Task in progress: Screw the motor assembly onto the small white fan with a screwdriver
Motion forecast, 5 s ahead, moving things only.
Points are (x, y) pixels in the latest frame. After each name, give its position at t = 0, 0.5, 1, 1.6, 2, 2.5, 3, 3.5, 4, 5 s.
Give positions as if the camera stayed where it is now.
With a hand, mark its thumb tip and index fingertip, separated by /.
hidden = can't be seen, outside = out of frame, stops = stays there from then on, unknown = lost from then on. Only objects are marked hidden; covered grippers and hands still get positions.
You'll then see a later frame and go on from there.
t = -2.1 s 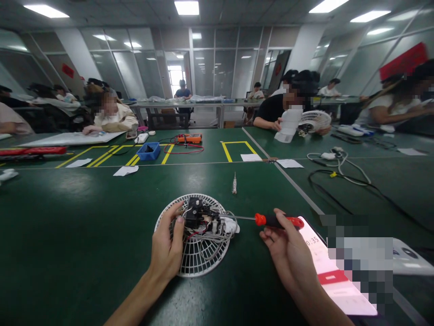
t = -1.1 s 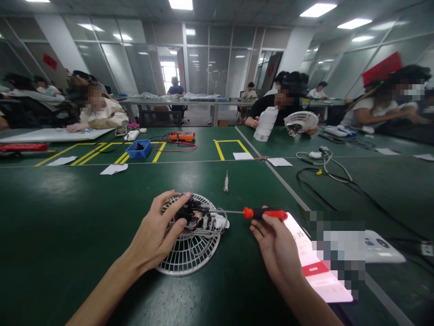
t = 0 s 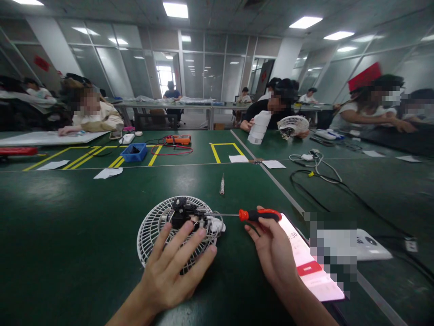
left hand: (195, 256)/(213, 250) (220, 281)/(238, 270) (174, 223)/(167, 198) (164, 220)/(165, 202) (179, 224)/(166, 203) (185, 221)/(163, 195) (192, 230)/(187, 210) (185, 216)/(172, 195) (187, 219)/(169, 200) (185, 219)/(176, 201)

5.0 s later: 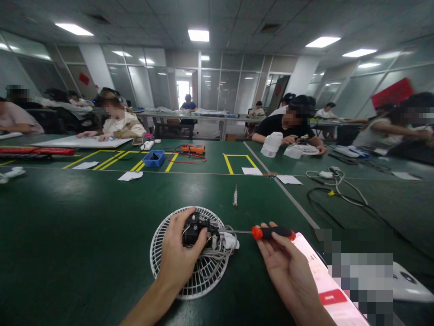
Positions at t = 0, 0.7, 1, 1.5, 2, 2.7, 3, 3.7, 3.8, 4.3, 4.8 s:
left hand: (202, 228)/(194, 209) (202, 227)/(196, 206) (203, 227)/(198, 207) (202, 227)/(199, 209) (202, 227)/(197, 207) (206, 231)/(194, 209) (206, 232)/(192, 208) (206, 232)/(191, 208) (205, 232)/(191, 209) (207, 232)/(188, 207) (206, 231)/(182, 205)

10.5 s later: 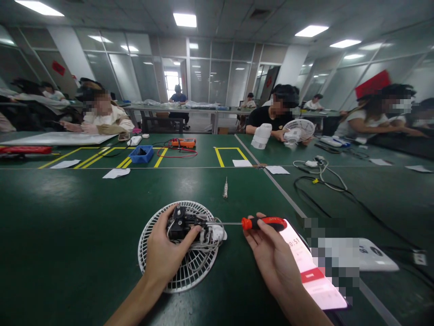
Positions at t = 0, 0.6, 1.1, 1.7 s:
right hand: (259, 218)/(263, 216) (257, 216)/(258, 213) (259, 214)/(259, 209) (254, 220)/(260, 213)

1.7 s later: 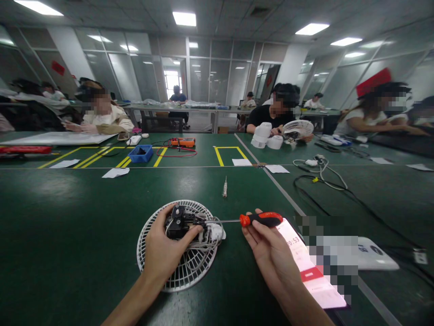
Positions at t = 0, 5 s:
red and black screwdriver: (246, 220) (251, 228)
right hand: (252, 219)/(258, 211) (262, 249)/(237, 220)

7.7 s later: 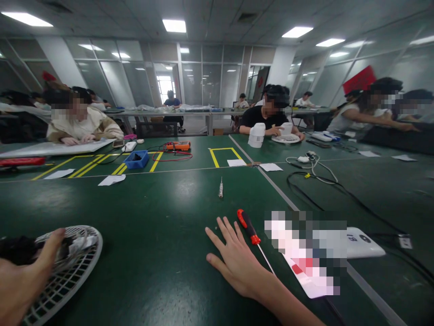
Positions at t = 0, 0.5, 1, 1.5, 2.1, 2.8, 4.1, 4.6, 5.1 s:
white fan grille with motor assembly: (65, 257) (72, 255) (152, 237) (187, 231) (201, 226) (205, 228) (207, 230) (206, 230) (201, 231)
red and black screwdriver: (255, 239) (255, 239) (255, 239) (255, 239) (255, 239) (255, 239) (255, 239) (248, 228) (243, 229)
right hand: (208, 255)/(205, 229) (208, 251)/(209, 226) (222, 243)/(218, 230) (213, 261)/(207, 268) (206, 287)/(195, 283) (201, 280)/(187, 275) (244, 245)/(234, 238) (248, 234)/(246, 211) (240, 221)/(249, 200)

